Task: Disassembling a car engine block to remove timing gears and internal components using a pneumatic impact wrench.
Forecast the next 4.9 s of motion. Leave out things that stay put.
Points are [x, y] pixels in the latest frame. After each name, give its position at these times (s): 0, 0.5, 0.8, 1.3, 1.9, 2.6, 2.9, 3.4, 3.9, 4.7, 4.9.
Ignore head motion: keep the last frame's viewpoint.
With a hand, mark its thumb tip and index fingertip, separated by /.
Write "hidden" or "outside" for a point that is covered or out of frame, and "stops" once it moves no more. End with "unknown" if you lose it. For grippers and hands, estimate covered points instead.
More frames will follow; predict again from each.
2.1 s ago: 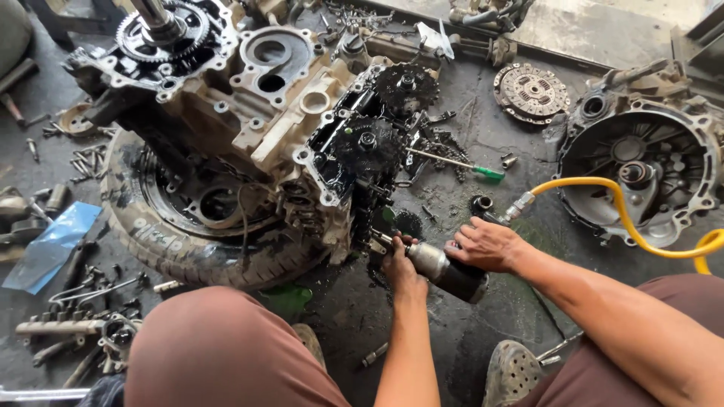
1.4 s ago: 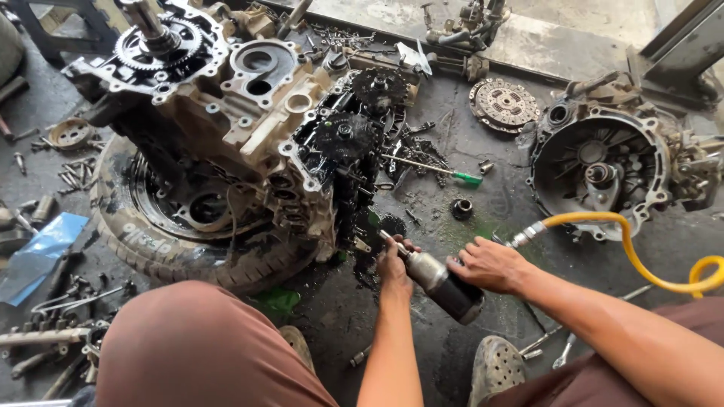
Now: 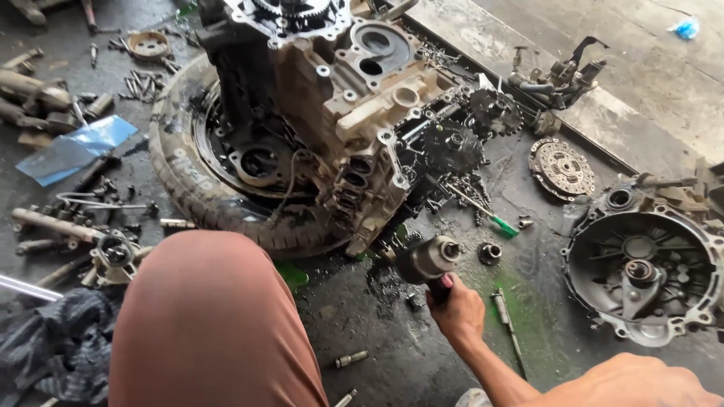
pneumatic impact wrench: [429, 262] [418, 271] [443, 278] [513, 357] [539, 364] [553, 326] [526, 284] [528, 264] [540, 277] [540, 253] [542, 258]
yellow coiled air hose: hidden hidden hidden outside outside outside outside [693, 250] [717, 260] [688, 238] [701, 246]
long steel socket bit: hidden hidden hidden [454, 258] [494, 249] [474, 217] [457, 198] [454, 186] [463, 196] [463, 176] [465, 179]
right hand: [427, 290]/[444, 276] [426, 300]/[442, 291] [461, 314]/[474, 277] [570, 374]/[541, 332] [585, 369]/[552, 324] [598, 310]/[562, 275] [566, 267]/[538, 242] [551, 240]/[532, 226] [560, 257]/[534, 237] [558, 234]/[536, 220] [562, 239]/[535, 221]

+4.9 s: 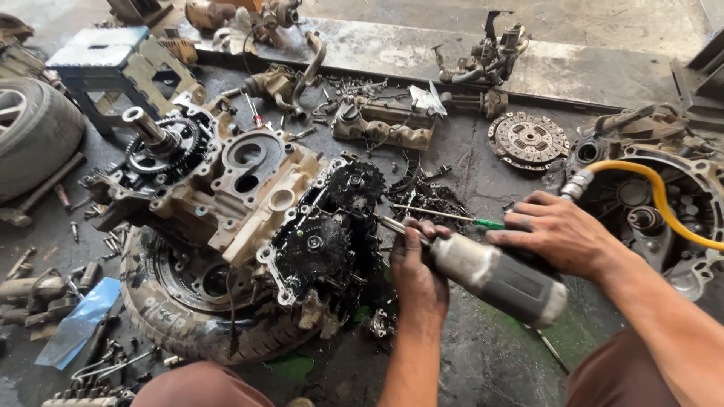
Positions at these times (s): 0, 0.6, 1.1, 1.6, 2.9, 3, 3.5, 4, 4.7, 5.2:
pneumatic impact wrench: [498, 277] [517, 267] [511, 261] [531, 270] [531, 305] [527, 304] [481, 305] [475, 299] [484, 286] [489, 281]
yellow coiled air hose: [662, 200] [627, 244] [678, 301] [721, 315] [623, 257] [656, 271] [629, 246] [615, 233] [637, 220] [632, 198]
long steel socket bit: [393, 225] [395, 208] [389, 204] [402, 225] [402, 239] [407, 244] [386, 262] [383, 261] [395, 249] [401, 245]
left hand: [407, 226]/[421, 226] [418, 209]/[422, 204] [410, 207]/[419, 200] [411, 224]/[428, 220] [414, 248]/[429, 235] [419, 249]/[433, 239] [398, 263]/[406, 257] [393, 266]/[405, 260] [411, 246]/[413, 241] [415, 240]/[424, 239]
right hand: [521, 240]/[486, 231] [527, 245]/[501, 230] [500, 266]/[481, 246] [525, 275]/[504, 250] [530, 277]/[510, 259] [535, 285]/[513, 265] [501, 279]/[475, 266] [491, 272]/[474, 263] [502, 258]/[477, 250] [509, 246]/[477, 240]

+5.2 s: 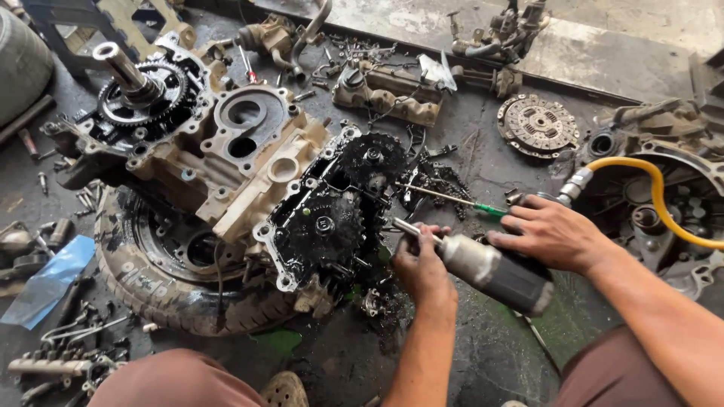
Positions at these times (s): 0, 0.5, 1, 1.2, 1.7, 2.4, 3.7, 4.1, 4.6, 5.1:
pneumatic impact wrench: [494, 272] [490, 276] [491, 275] [493, 285] [479, 306] [462, 293] [475, 281] [470, 281] [477, 294] [513, 361]
yellow coiled air hose: [659, 200] [642, 210] [633, 205] [655, 219] [651, 239] [604, 234] [624, 206] [625, 210] [667, 240] outside
long steel socket bit: [405, 227] [395, 229] [395, 229] [400, 233] [393, 262] [381, 254] [395, 242] [390, 241] [403, 246] [425, 288]
left hand: [421, 224]/[430, 224] [409, 233]/[414, 227] [406, 229]/[416, 223] [417, 234]/[423, 229] [407, 262]/[412, 257] [397, 254]/[400, 248] [408, 233]/[406, 237] [405, 236]/[406, 235] [415, 244]/[413, 237] [432, 287]/[434, 281]
right hand: [518, 238]/[485, 229] [513, 244]/[479, 237] [510, 248]/[484, 237] [518, 253]/[486, 244] [501, 275]/[476, 269] [479, 269]/[469, 263] [492, 253]/[466, 247] [485, 254]/[468, 248] [503, 272]/[483, 261] [546, 347]/[523, 330]

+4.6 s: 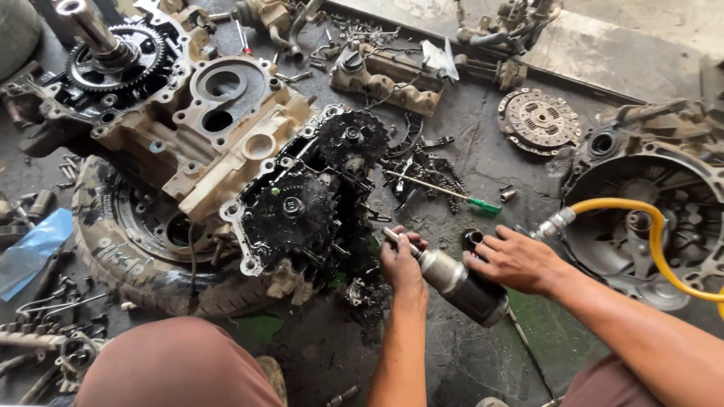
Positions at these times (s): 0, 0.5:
pneumatic impact wrench: [463, 287] [494, 356]
yellow coiled air hose: [657, 243] [711, 322]
long steel socket bit: [391, 235] [413, 279]
left hand: [404, 233]/[403, 227] [420, 279]/[422, 273]
right hand: [491, 266]/[471, 255] [528, 344]/[506, 326]

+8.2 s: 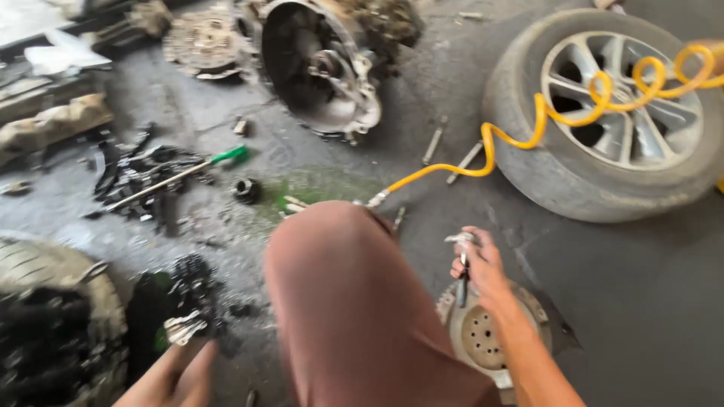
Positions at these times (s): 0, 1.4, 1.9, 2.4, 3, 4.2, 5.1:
long steel socket bit: hidden hidden hidden hidden outside [46, 379] [37, 384]
ratchet handle with dark grip: [464, 271] [421, 135] outside outside outside outside [93, 401]
left hand: [243, 374]/[233, 364] [210, 227]/[190, 194] unknown
right hand: [465, 243]/[466, 229] [426, 129]/[413, 127] outside outside outside [71, 353]/[59, 376] [40, 372]/[51, 398]

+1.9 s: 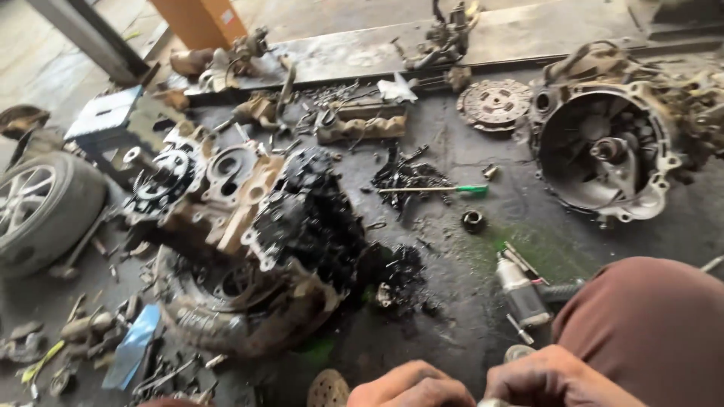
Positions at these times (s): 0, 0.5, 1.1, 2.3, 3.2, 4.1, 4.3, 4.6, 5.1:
long steel socket bit: hidden hidden [423, 380] [338, 274] stops
ratchet handle with dark grip: [491, 404] [435, 402] [449, 374] [347, 324] [353, 305] [356, 291] [356, 300] stops
right hand: outside outside [428, 385]/[431, 383] [354, 268]/[346, 277] [340, 268]/[340, 287] [334, 283]/[344, 279] [334, 276]/[342, 271] [348, 290]/[347, 288] [350, 289]/[352, 296]

